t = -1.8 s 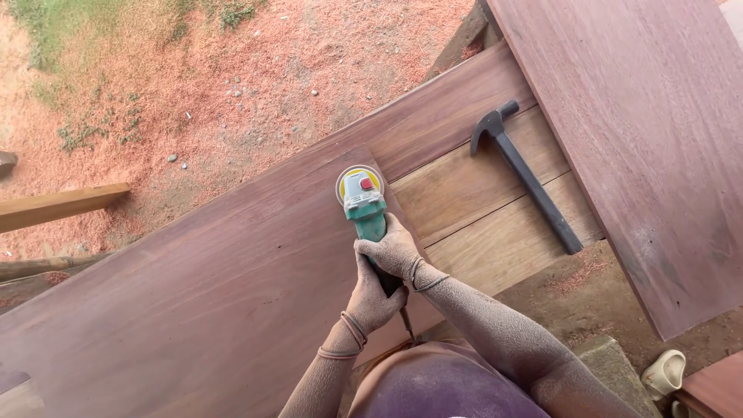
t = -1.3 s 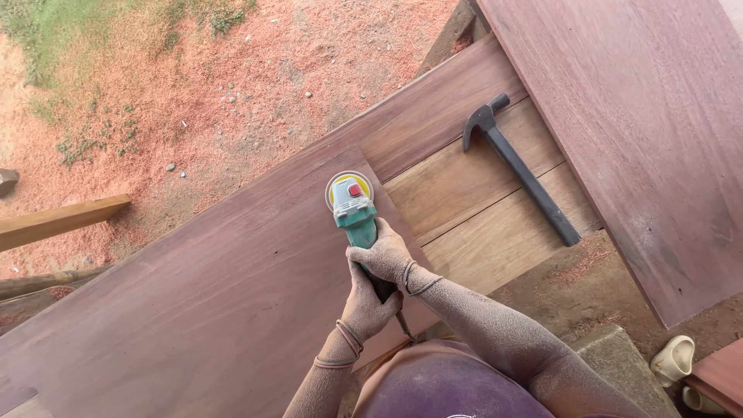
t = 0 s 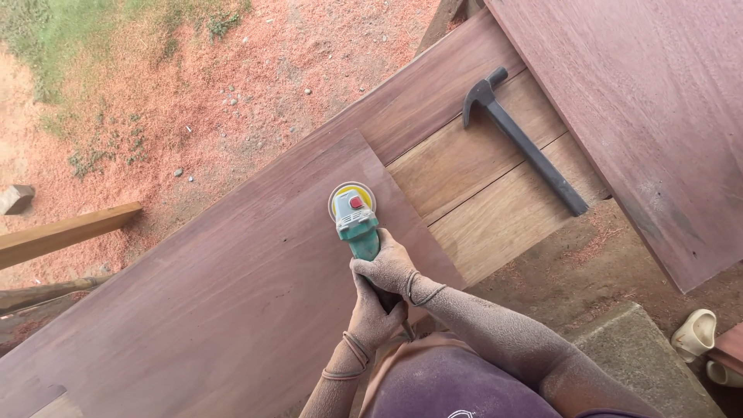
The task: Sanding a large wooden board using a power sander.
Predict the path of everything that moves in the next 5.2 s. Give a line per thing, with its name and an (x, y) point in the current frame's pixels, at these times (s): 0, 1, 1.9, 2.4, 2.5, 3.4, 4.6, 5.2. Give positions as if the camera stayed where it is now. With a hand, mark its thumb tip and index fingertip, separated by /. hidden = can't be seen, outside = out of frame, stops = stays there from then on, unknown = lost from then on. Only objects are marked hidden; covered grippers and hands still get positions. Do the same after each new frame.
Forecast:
green power sander with yellow disc: (362, 238) (377, 228) (374, 239) (373, 241) (380, 237) (377, 256) (378, 261) (379, 267)
left hand: (402, 299)/(366, 260) (410, 294)/(368, 247) (410, 304)/(380, 264) (412, 304)/(382, 263) (416, 303)/(380, 260) (418, 319)/(382, 279) (421, 327)/(388, 288) (422, 336)/(387, 295)
right hand: (352, 263)/(372, 233) (364, 251)/(382, 225) (363, 264)/(383, 234) (363, 265)/(383, 235) (369, 263)/(387, 235) (366, 278)/(384, 249) (370, 287)/(387, 257) (369, 291)/(388, 261)

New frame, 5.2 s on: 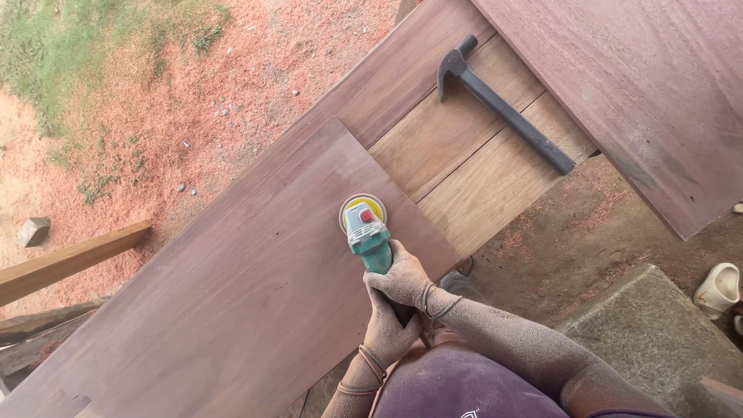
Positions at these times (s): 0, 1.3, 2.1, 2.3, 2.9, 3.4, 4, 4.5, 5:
green power sander with yellow disc: (375, 251) (388, 267) (375, 280) (342, 310) (307, 360) (389, 300) (471, 258) (353, 352) (392, 330)
left hand: (423, 314)/(386, 277) (427, 339)/(390, 291) (415, 350)/(376, 304) (394, 372)/(350, 331) (374, 403)/(323, 381) (449, 362)/(391, 327) (517, 337)/(449, 284) (423, 387)/(374, 366) (461, 372)/(410, 343)
right hand: (367, 275)/(385, 245) (378, 293)/(397, 263) (365, 307)/(382, 277) (337, 340)/(351, 304) (309, 396)/(317, 351) (387, 331)/(395, 296) (460, 287)/(466, 261) (358, 386)/(360, 344) (394, 364)/(395, 321)

